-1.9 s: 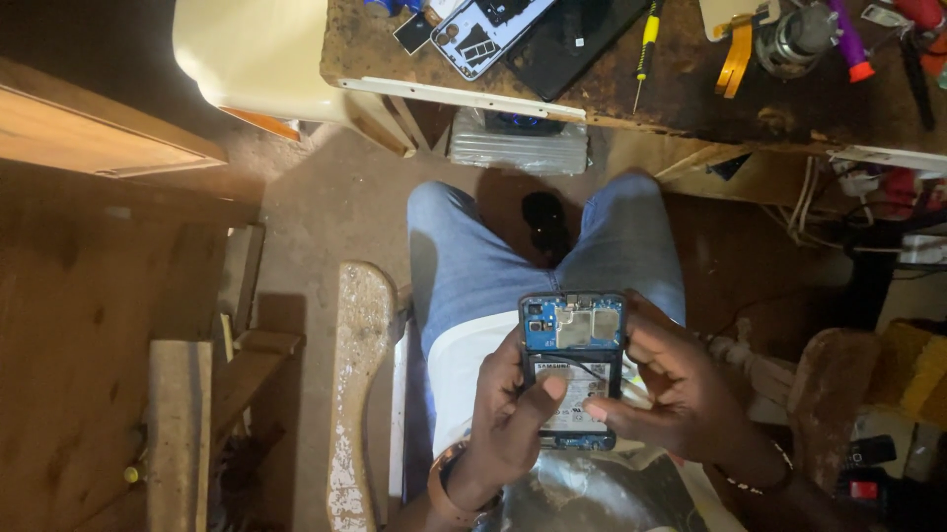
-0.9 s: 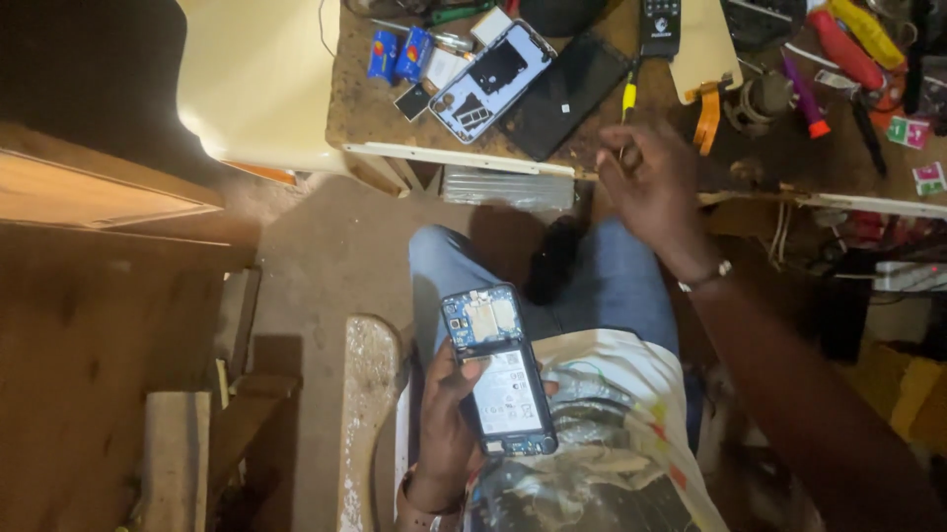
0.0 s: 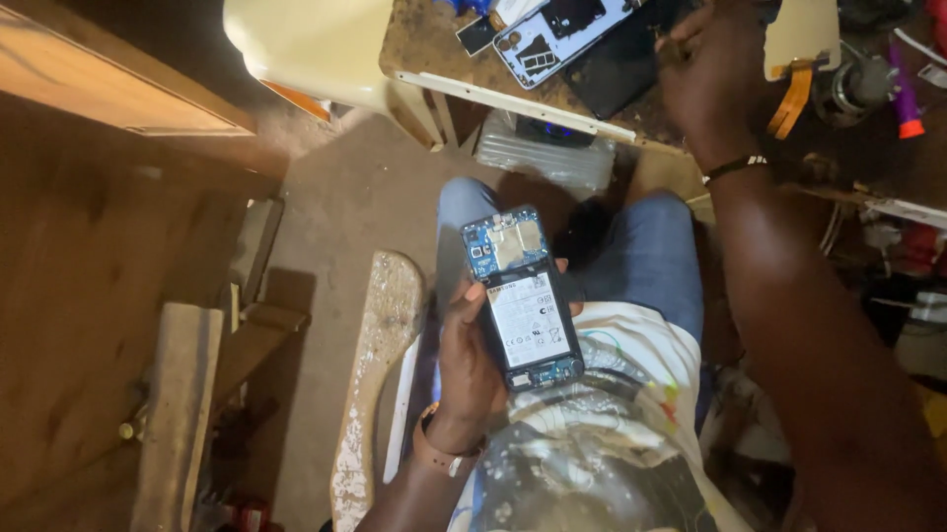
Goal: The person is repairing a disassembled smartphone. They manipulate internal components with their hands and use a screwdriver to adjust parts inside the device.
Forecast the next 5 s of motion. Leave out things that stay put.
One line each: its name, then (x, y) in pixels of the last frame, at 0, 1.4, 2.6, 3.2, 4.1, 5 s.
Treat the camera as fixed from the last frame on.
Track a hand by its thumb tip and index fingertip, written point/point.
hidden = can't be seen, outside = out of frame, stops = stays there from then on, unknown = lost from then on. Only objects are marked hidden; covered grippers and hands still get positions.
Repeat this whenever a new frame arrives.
opened smartphone with exposed battery: (522, 301) (492, 285) (514, 280) (589, 375) (608, 416) (582, 458)
small black phone speaker cover: hidden (664, 140) (556, 350) (664, 352) (618, 362) (583, 385)
left hand: (482, 286)/(526, 251) (450, 286)/(495, 243) (450, 274)/(508, 222) (470, 297)/(559, 301) (589, 359)/(586, 366) (550, 385)/(543, 411)
right hand: (666, 36)/(681, 31) (656, 169)/(664, 145) (578, 363)/(588, 291) (662, 362)/(646, 370) (652, 374)/(668, 409) (623, 390)/(642, 425)

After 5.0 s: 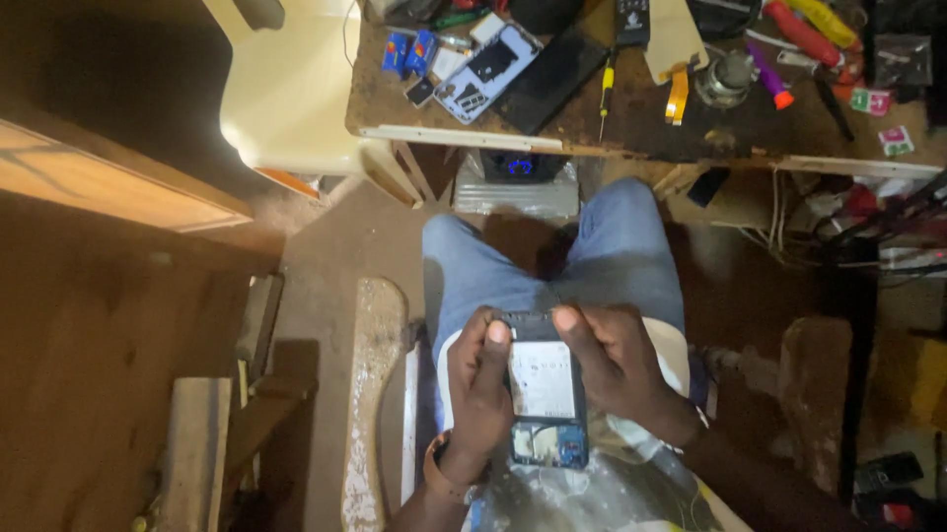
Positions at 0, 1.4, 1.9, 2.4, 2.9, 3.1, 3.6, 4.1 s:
opened smartphone with exposed battery: (543, 387) (472, 222) (419, 163) (424, 162) (430, 156) (443, 154) (451, 156) (452, 159)
yellow and black screwdriver: (608, 84) (616, 89) (547, 44) (504, 41) (511, 43) (508, 68) (505, 120) (502, 118)
small black phone speaker cover: (531, 324) (461, 169) (403, 118) (410, 121) (416, 111) (431, 110) (439, 112) (441, 114)
left hand: (500, 324)/(505, 357) (450, 160)/(484, 152) (393, 124)/(421, 92) (393, 135)/(430, 97) (408, 123)/(432, 95) (426, 118)/(445, 94) (429, 116)/(453, 90) (432, 118)/(453, 91)
right hand: (562, 316)/(593, 353) (598, 85)/(629, 96) (539, 45)/(542, 42) (499, 38)/(497, 37) (510, 42)/(508, 38) (503, 62)/(512, 49) (514, 123)/(520, 107) (514, 124)/(517, 104)

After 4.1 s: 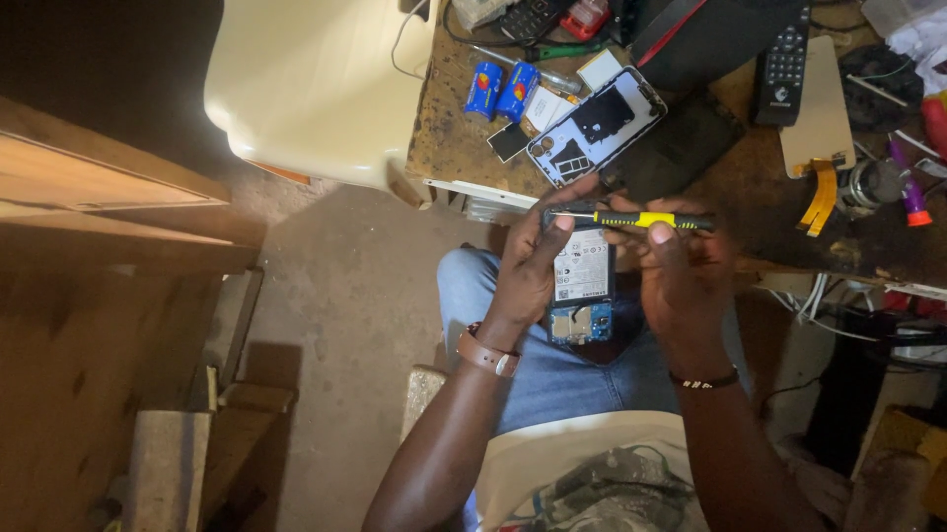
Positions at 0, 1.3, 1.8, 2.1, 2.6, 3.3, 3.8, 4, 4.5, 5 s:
yellow and black screwdriver: (639, 220) (639, 219) (628, 237) (624, 260) (630, 257) (627, 252) (624, 250) (619, 245) (632, 240) (629, 240)
right hand: (662, 238)/(669, 213) (658, 240)/(660, 214) (632, 261)/(644, 245) (597, 271)/(621, 261) (616, 263)/(630, 238) (626, 255)/(635, 224) (612, 246)/(642, 204) (637, 231)/(648, 213) (624, 242)/(650, 211) (611, 224)/(632, 212)

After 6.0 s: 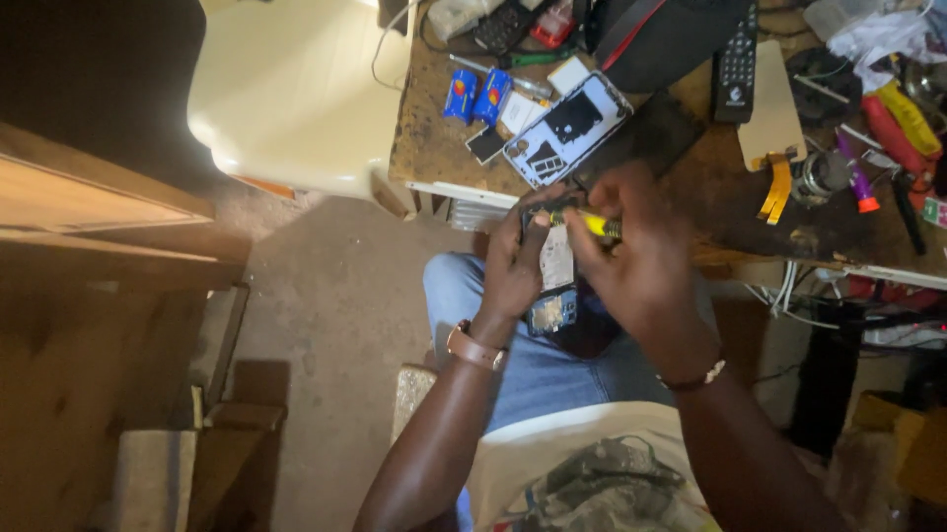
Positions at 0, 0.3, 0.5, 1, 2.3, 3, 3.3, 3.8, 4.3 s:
opened smartphone with exposed battery: (555, 265) (538, 253) (513, 237) (510, 237) (534, 252) stops
yellow and black screwdriver: (590, 222) (629, 209) (647, 170) (612, 142) (650, 202) (614, 204) (603, 203) (611, 202) (603, 209)
small black phone speaker cover: (550, 208) (529, 199) (492, 182) (490, 184) (515, 205) (501, 202) stops
left hand: (537, 210)/(554, 183) (519, 200)/(533, 170) (479, 185)/(493, 158) (479, 196)/(495, 162) (546, 211)/(538, 178) (527, 198)/(524, 175) (524, 198)/(523, 176) (522, 200)/(521, 180) (520, 199)/(517, 184)
right hand: (577, 213)/(597, 200) (619, 224)/(621, 210) (656, 179)/(653, 164) (626, 151)/(621, 138) (662, 208)/(677, 192) (620, 220)/(616, 198) (608, 216)/(602, 196) (623, 214)/(619, 189) (618, 214)/(603, 197)

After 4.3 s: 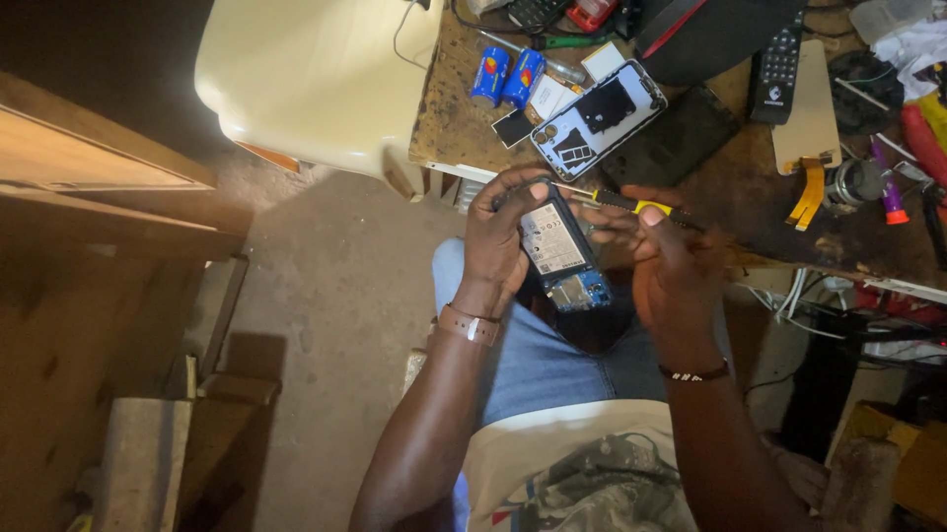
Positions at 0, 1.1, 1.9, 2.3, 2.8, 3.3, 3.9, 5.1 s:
opened smartphone with exposed battery: (555, 244) (557, 243) (557, 242) (558, 243) (558, 241) (556, 240) (555, 240) (541, 228)
yellow and black screwdriver: (633, 204) (630, 201) (631, 199) (629, 200) (628, 205) (624, 208) (620, 215) (588, 241)
right hand: (650, 210)/(634, 191) (645, 207)/(631, 188) (659, 199)/(637, 180) (654, 199)/(637, 182) (636, 220)/(636, 200) (625, 229)/(636, 203) (623, 232)/(631, 209) (577, 252)/(579, 224)

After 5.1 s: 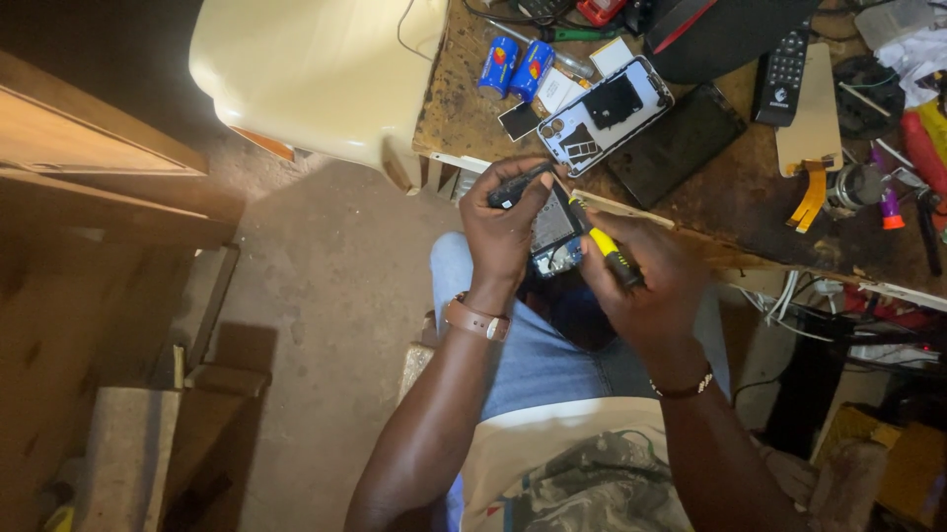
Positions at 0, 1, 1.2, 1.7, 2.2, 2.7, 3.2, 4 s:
yellow and black screwdriver: (596, 236) (604, 216) (603, 217) (596, 214) (599, 212) (591, 201) (592, 201) (605, 205)
right hand: (584, 248)/(588, 219) (598, 215)/(618, 184) (604, 219)/(613, 196) (593, 212)/(605, 188) (582, 204)/(614, 163) (602, 195)/(622, 159) (609, 194)/(625, 169) (590, 205)/(614, 166)

